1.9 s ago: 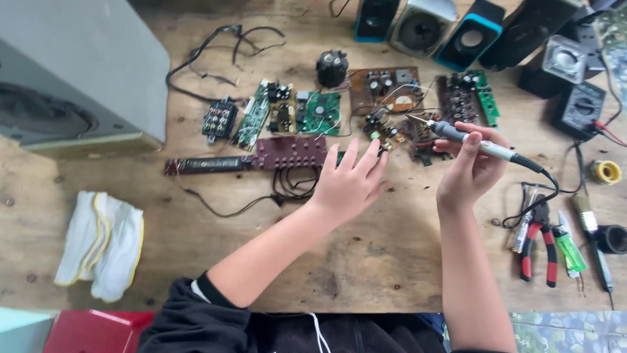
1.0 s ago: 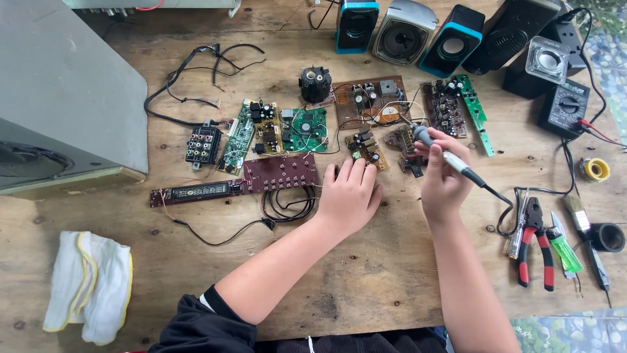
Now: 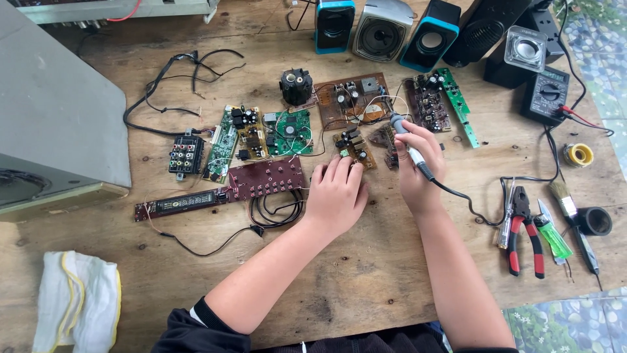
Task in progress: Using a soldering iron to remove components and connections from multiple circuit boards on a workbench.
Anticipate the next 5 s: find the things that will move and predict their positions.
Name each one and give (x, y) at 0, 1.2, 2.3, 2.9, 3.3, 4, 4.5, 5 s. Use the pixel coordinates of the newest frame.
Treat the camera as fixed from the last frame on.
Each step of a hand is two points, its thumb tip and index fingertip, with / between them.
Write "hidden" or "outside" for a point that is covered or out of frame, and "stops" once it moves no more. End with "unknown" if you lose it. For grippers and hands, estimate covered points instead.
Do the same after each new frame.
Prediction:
white and grey soldering iron: (408, 143) (397, 144) (394, 145) (394, 144) (392, 141) (395, 140) stops
right hand: (399, 139)/(399, 136) (383, 146)/(382, 140) (381, 146)/(378, 138) (383, 145)/(381, 135) stops

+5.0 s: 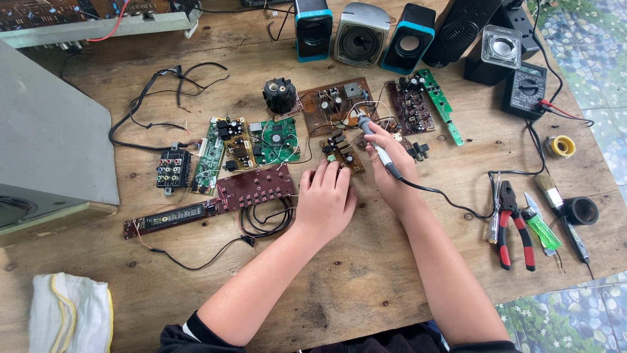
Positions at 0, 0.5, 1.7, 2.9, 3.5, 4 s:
white and grey soldering iron: (380, 146) (382, 147) (372, 211) (368, 207) (364, 203) (359, 200)
left hand: (351, 190)/(346, 172) (350, 188)/(347, 172) (356, 185)/(367, 184) (348, 184)/(361, 187) (353, 184)/(359, 186) (342, 183)/(356, 185)

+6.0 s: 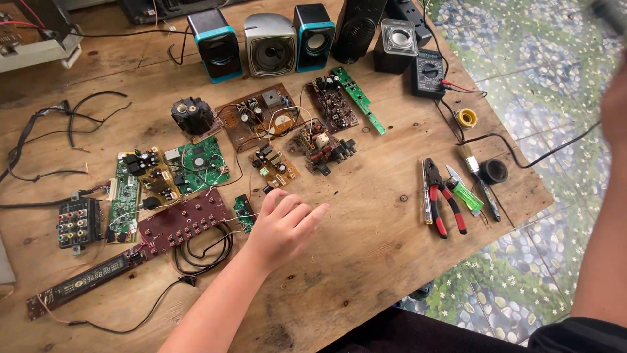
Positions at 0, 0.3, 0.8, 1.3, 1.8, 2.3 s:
white and grey soldering iron: (613, 22) (502, 90) (559, 126) (529, 169) (519, 166) hidden
left hand: (312, 216)/(324, 206) (314, 220)/(327, 211) (314, 219)/(326, 213) (321, 222)/(329, 219) stops
right hand: (609, 55)/(605, 58) (512, 101)/(515, 106) (556, 148)/(559, 143) (537, 181)/(539, 177) (524, 175)/(530, 163) (487, 111)/(491, 102)

